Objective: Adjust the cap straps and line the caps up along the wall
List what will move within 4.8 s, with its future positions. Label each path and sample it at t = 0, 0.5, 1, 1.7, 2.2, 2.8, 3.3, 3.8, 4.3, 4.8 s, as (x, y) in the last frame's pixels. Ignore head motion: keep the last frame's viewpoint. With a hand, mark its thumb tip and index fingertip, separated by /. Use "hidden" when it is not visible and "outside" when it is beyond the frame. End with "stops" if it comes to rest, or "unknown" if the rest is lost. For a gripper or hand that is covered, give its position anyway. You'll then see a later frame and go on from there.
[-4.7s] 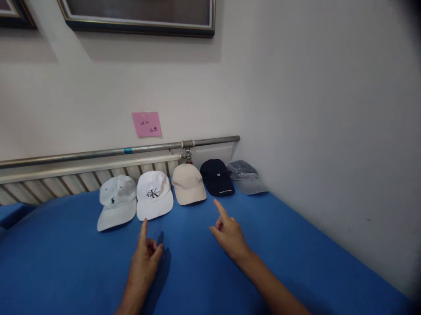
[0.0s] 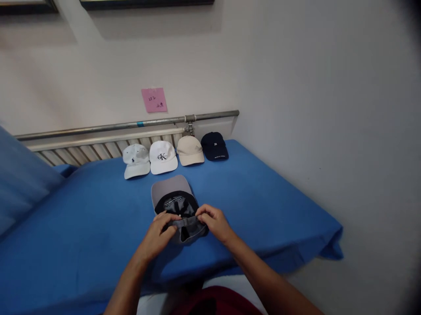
left hand: (175, 225)/(183, 221) (174, 230)/(178, 226) (172, 227)/(173, 224) (176, 228)/(177, 232) (180, 230)/(179, 233) (182, 234)/(182, 227) (181, 234)/(181, 232) stops
right hand: (200, 216)/(196, 217) (183, 233)/(177, 223) (182, 231)/(179, 226) (181, 232)/(179, 228) (180, 232)/(179, 229) (185, 231)/(182, 229) (186, 234)/(183, 234) (186, 234)/(183, 233) (186, 234)/(183, 232) (186, 235)/(184, 235)

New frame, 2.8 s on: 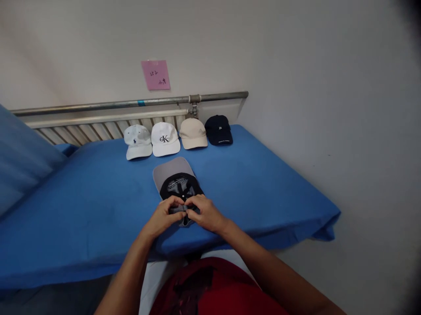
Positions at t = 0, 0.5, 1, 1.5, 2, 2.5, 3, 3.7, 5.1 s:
left hand: (185, 212)/(185, 206) (184, 212)/(184, 210) (184, 213)/(185, 211) (182, 210)/(180, 211) (182, 213)/(182, 211) (183, 214)/(185, 209) (182, 211)/(186, 209) (181, 211)/(181, 211) (171, 213)/(171, 211)
right hand: (188, 209)/(185, 208) (188, 212)/(186, 212) (188, 212)/(186, 211) (188, 212)/(186, 210) (189, 213)/(187, 213) (189, 210)/(189, 206) (192, 207)/(192, 201) (192, 210)/(181, 207) (197, 197)/(193, 199)

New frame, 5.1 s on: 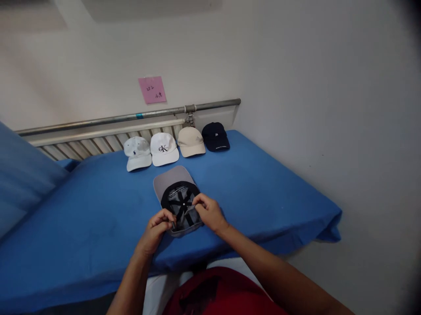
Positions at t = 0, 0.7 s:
left hand: (172, 223)/(172, 221) (194, 219)/(199, 221)

